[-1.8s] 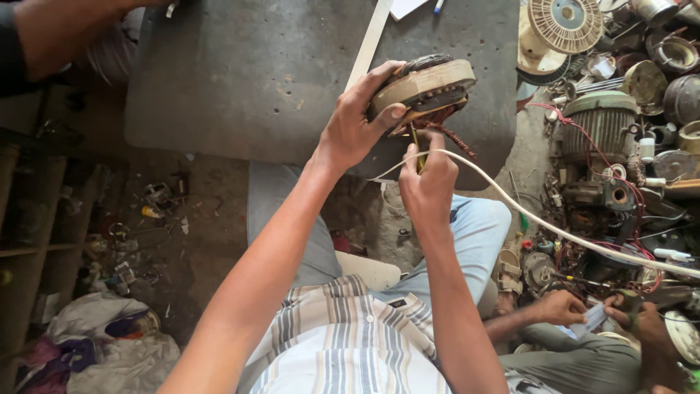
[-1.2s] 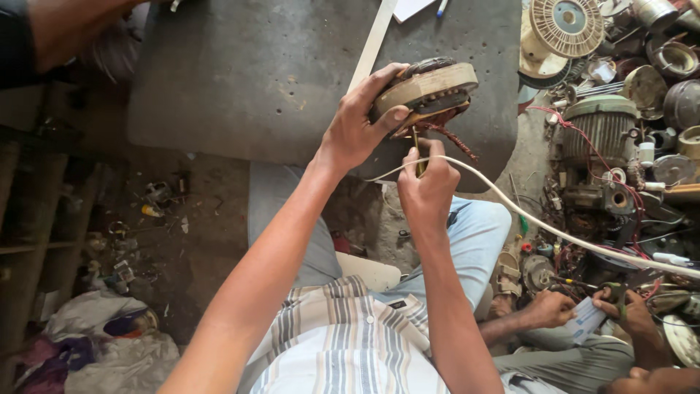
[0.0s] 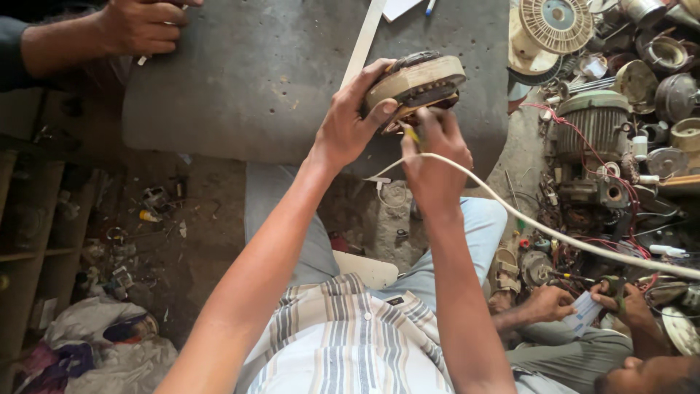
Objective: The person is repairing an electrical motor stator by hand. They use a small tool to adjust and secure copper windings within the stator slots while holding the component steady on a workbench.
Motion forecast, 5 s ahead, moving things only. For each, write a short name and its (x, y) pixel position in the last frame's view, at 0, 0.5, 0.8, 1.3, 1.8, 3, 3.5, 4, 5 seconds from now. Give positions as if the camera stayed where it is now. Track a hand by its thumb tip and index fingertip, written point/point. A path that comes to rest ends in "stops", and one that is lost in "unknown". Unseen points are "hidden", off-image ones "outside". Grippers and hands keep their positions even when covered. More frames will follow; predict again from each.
small yellow-handled screwdriver: (412, 136) (429, 148) (475, 137) (505, 121) (470, 134) hidden (466, 159) (474, 128) (488, 154)
left hand: (399, 105)/(389, 61) (396, 104)/(388, 61) (398, 103)/(388, 60) (398, 104)/(390, 60) (395, 103)/(386, 59) (394, 102)/(383, 56) (392, 99)/(383, 55) (391, 101)/(381, 56) (420, 134)/(428, 147)
right hand: (408, 132)/(420, 109) (419, 141)/(420, 133) (457, 124)/(464, 126) (478, 109)/(478, 114) (460, 134)/(464, 116) (459, 124)/(467, 128) (443, 159)/(474, 124) (461, 123)/(468, 121) (458, 148)/(457, 144)

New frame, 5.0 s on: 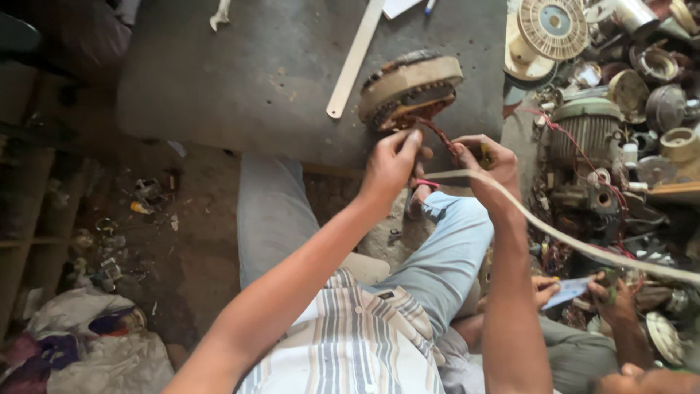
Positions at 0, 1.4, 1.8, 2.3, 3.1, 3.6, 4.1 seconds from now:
left hand: (420, 133)/(428, 146) (418, 131)/(424, 141) (419, 129)/(424, 139) (417, 130)/(421, 140) (436, 181)/(453, 152) (439, 150)/(465, 137) (436, 153)/(458, 147)
right hand: (456, 148)/(455, 144) (452, 156)/(451, 152) (453, 156)/(452, 152) (452, 157)/(451, 154) (462, 159)/(459, 154) (459, 161)/(457, 154) (488, 165)/(479, 154)

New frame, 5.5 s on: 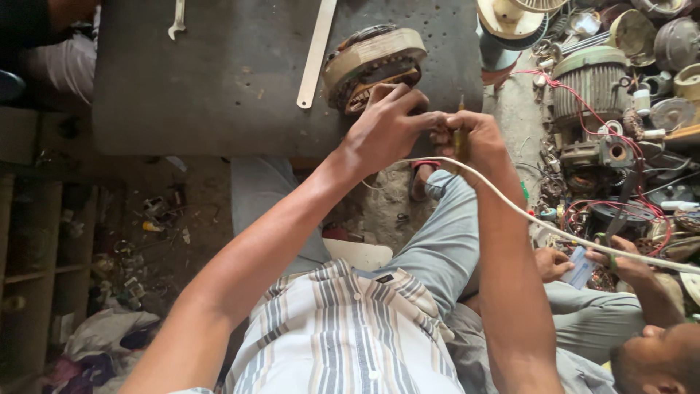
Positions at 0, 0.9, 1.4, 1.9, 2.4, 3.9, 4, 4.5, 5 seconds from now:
small yellow-handled screwdriver: (460, 137) (449, 147) (469, 169) (392, 116) (378, 119) (366, 115) (365, 114) (366, 110) (367, 97)
left hand: (418, 129)/(442, 120) (405, 124)/(426, 110) (380, 132)/(409, 109) (361, 114)/(328, 49) (357, 113)/(326, 50) (350, 108)/(326, 50) stops
right hand: (455, 119)/(439, 120) (436, 132)/(435, 123) (460, 138)/(472, 131) (393, 114)/(389, 93) (370, 119)/(369, 102) (360, 118)/(364, 103) (361, 118)/(365, 102) (364, 120)/(374, 99) (361, 96)/(371, 90)

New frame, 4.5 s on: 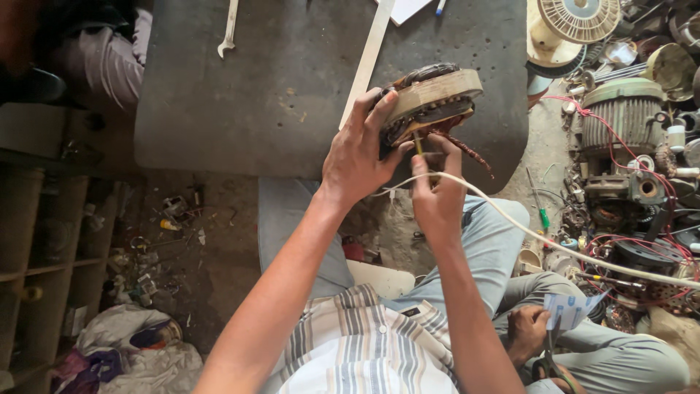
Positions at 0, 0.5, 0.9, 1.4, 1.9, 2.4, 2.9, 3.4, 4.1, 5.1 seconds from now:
small yellow-handled screwdriver: (420, 150) (423, 138) (466, 159) (516, 147) (502, 182) (499, 187) (473, 200) (548, 162) (502, 150) (508, 191)
left hand: (405, 146)/(391, 90) (404, 148)/(389, 91) (407, 147)/(390, 88) (411, 150)/(391, 88) (422, 184)/(429, 168) (463, 161)/(459, 160) (463, 152)/(460, 157) (462, 151)/(460, 147) (460, 152)/(457, 146) (463, 159)/(459, 153)
right hand: (417, 161)/(429, 139) (417, 137)/(427, 131) (456, 148)/(465, 144) (492, 143)/(488, 144) (489, 161)/(483, 164) (485, 169)/(481, 162) (468, 180)/(463, 173) (528, 141)/(528, 143) (479, 152)/(479, 149) (487, 180)/(489, 168)

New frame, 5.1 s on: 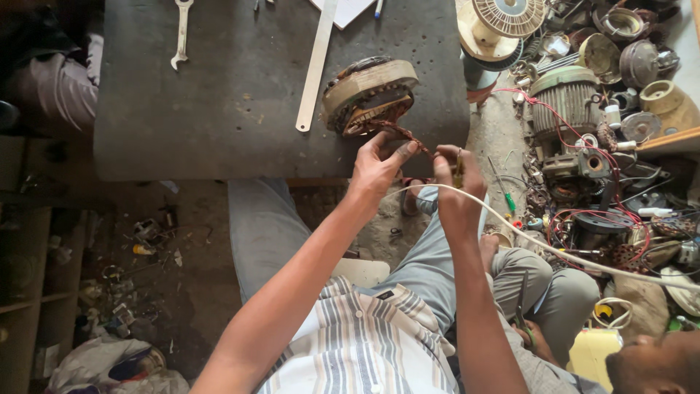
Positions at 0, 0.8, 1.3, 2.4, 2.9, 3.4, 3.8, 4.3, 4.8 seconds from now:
small yellow-handled screwdriver: (458, 170) (444, 145) (488, 117) (371, 148) (369, 146) (373, 142) (374, 134) (373, 136) (368, 131)
left hand: (415, 145)/(412, 142) (405, 141)/(410, 144) (370, 166)/(355, 143) (363, 137)/(332, 84) (356, 137)/(333, 86) (357, 133)/(330, 82) (358, 127)/(333, 79) stops
right hand: (439, 162)/(439, 151) (424, 140)/(418, 144) (473, 136)/(480, 108) (367, 152)/(367, 134) (365, 149)/(367, 132) (369, 143)/(368, 125) (369, 133)/(372, 124) (367, 131)/(367, 119) (367, 144)/(367, 122)

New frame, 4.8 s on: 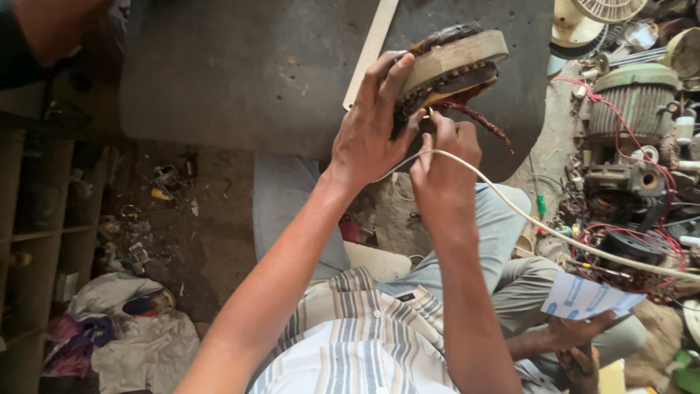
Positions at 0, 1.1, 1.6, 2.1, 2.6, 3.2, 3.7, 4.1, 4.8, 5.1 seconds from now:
small yellow-handled screwdriver: (431, 125) (444, 127) (445, 111) (496, 134) (542, 111) (519, 156) (492, 179) (523, 157) (494, 163) (532, 136)
left hand: (417, 115)/(403, 53) (420, 115)/(402, 53) (421, 116)/(405, 56) (421, 120)/(404, 56) (433, 141)/(441, 110) (462, 140)/(494, 123) (465, 138)/(502, 113) (475, 141)/(497, 121) (470, 137)/(492, 124) (468, 136)/(492, 128)
right hand: (426, 139)/(431, 113) (434, 130)/(448, 104) (437, 105)/(447, 99) (476, 122)/(484, 119) (504, 112)/(499, 111) (507, 129)/(498, 126) (493, 145)/(488, 138) (504, 132)/(507, 131) (499, 157)/(502, 131) (492, 138)/(488, 135)

